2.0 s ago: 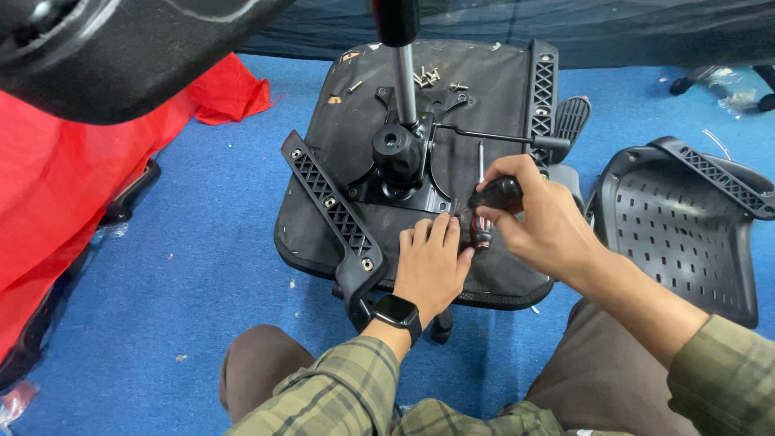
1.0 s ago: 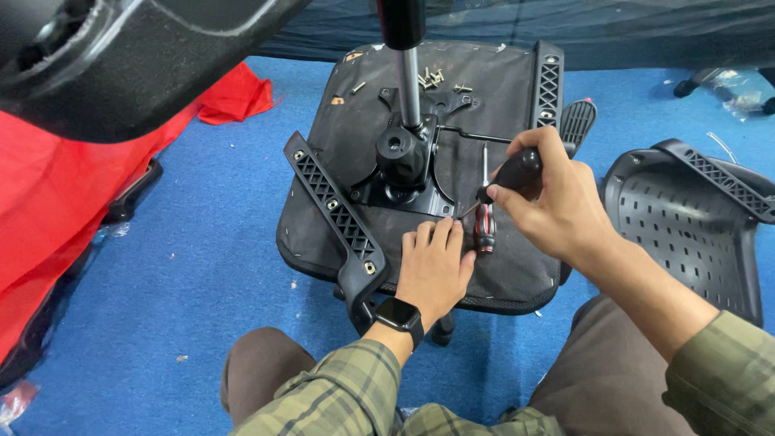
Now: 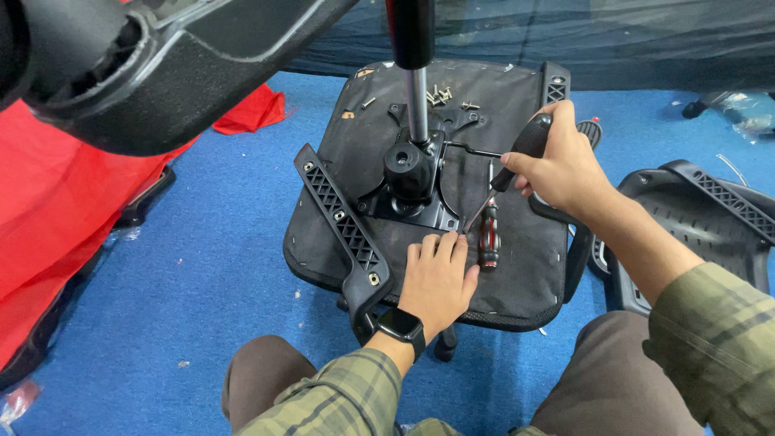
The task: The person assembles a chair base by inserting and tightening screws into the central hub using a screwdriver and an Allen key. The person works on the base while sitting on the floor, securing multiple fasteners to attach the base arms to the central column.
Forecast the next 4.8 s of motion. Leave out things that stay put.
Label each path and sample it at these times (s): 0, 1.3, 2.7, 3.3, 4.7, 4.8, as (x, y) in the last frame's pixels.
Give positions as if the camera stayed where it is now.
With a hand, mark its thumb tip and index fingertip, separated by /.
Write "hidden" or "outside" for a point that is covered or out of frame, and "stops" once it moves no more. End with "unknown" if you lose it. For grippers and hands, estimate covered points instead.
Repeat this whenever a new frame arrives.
black-handled screwdriver: (516, 161) (508, 166) (533, 174) (528, 191) (471, 229) (469, 230)
right hand: (508, 158)/(541, 125) (501, 163)/(530, 126) (522, 179)/(552, 137) (516, 199)/(546, 155) (461, 241)/(463, 217) (460, 240)/(460, 216)

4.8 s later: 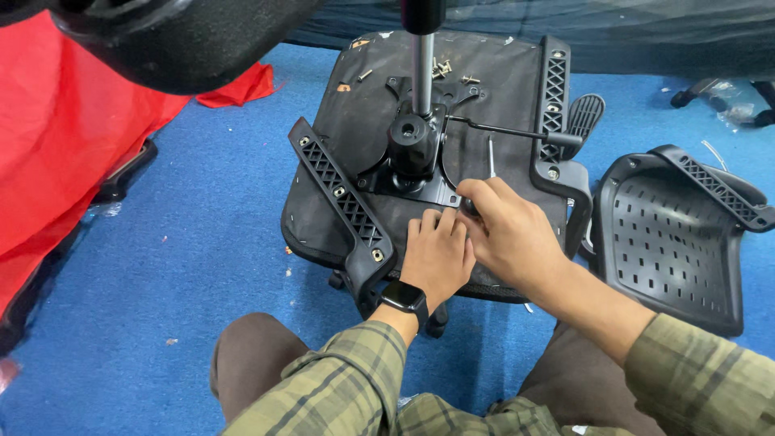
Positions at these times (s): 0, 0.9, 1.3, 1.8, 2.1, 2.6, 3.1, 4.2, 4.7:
black-handled screwdriver: (469, 206) (488, 218) (544, 129) (541, 168) (538, 175) (505, 182) (489, 193) (540, 171) (528, 168)
left hand: (470, 243)/(459, 234) (472, 241)/(460, 215) stops
right hand: (460, 216)/(461, 191) (475, 233)/(474, 207) (517, 123)/(551, 106) (527, 174)/(545, 153) (521, 168)/(554, 167) (480, 182)/(517, 179) (465, 188)/(502, 187) (523, 171)/(571, 147) (524, 179)/(544, 137)

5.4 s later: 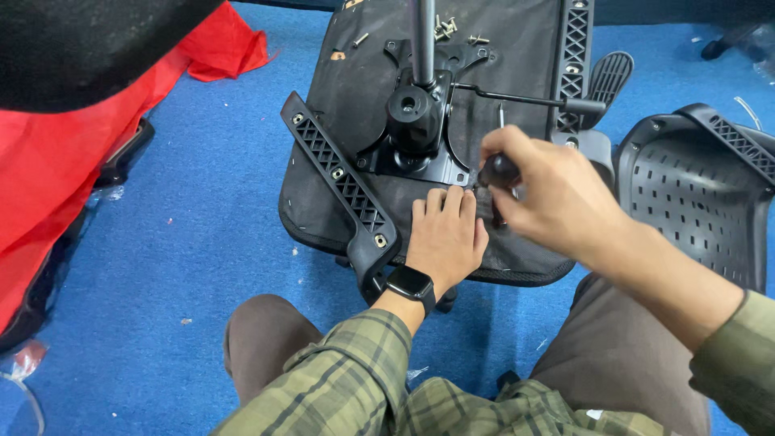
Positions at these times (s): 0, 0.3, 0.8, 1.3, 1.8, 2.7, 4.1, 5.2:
black-handled screwdriver: (496, 172) (477, 176) (522, 149) (536, 95) (554, 150) (570, 136) (521, 108) (548, 121)
right hand: (498, 189)/(490, 153) (475, 190)/(475, 159) (509, 160)/(537, 120) (525, 110)/(544, 57) (548, 165)/(574, 124) (571, 138)/(599, 102) (512, 117)/(523, 76) (541, 123)/(565, 92)

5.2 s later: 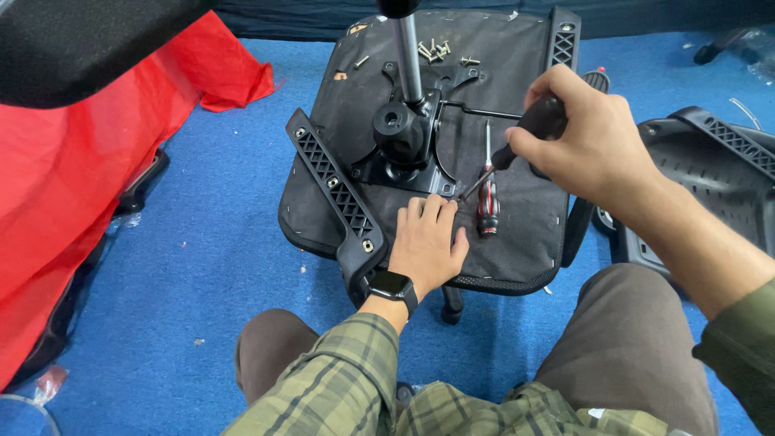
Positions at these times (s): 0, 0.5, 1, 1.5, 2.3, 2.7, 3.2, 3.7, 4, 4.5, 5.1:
black-handled screwdriver: (522, 136) (507, 126) (499, 115) (491, 129) (491, 167) (509, 154) (506, 152) (476, 162) (470, 153) (466, 141) (461, 127)
right hand: (514, 137)/(536, 108) (510, 134)/(513, 95) (506, 122)/(497, 93) (491, 135)/(493, 99) (476, 172)/(512, 153) (491, 157)/(535, 141) (493, 160)/(527, 128) (463, 178)/(472, 142) (460, 164)/(474, 135) (431, 199)/(424, 171) (457, 146)/(456, 101)

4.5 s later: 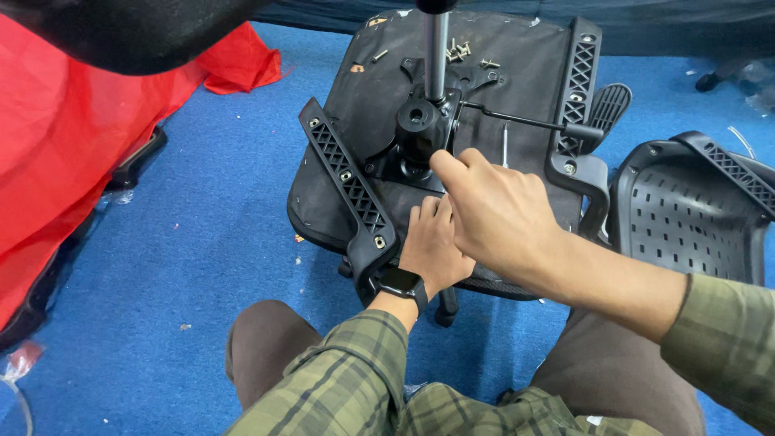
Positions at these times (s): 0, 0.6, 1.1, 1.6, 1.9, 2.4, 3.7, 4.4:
black-handled screwdriver: (491, 143) (487, 129) (542, 130) (527, 128) (513, 121) (493, 129) (550, 128) (570, 146)
right hand: (452, 198)/(447, 170) (481, 147)/(483, 103) (537, 136)/(553, 99) (541, 136)/(528, 100) (528, 124)/(509, 100) (501, 144)/(485, 114) (541, 127)/(574, 87) (566, 137)/(603, 115)

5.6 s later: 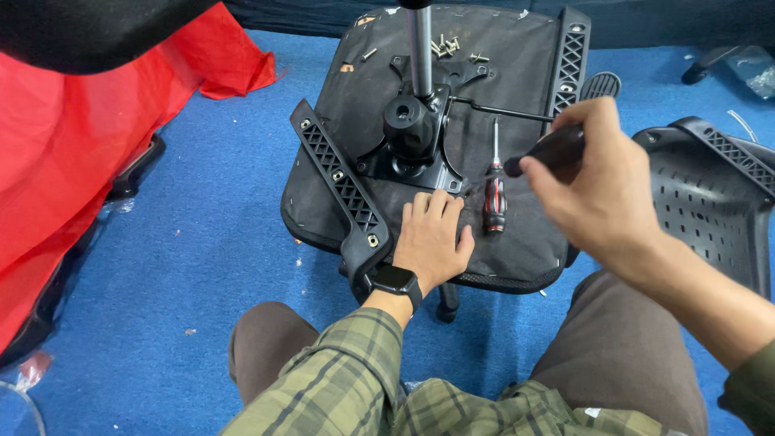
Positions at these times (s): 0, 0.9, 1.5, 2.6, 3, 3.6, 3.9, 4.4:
black-handled screwdriver: (541, 155) (538, 121) (488, 173) (496, 174) (528, 123) (523, 118) (525, 113) (489, 155)
right hand: (531, 161)/(567, 124) (528, 116)/(564, 83) (479, 186)/(503, 158) (478, 195)/(483, 174) (509, 136)/(520, 135) (503, 130)/(513, 120) (505, 121)/(508, 114) (468, 175)/(489, 161)

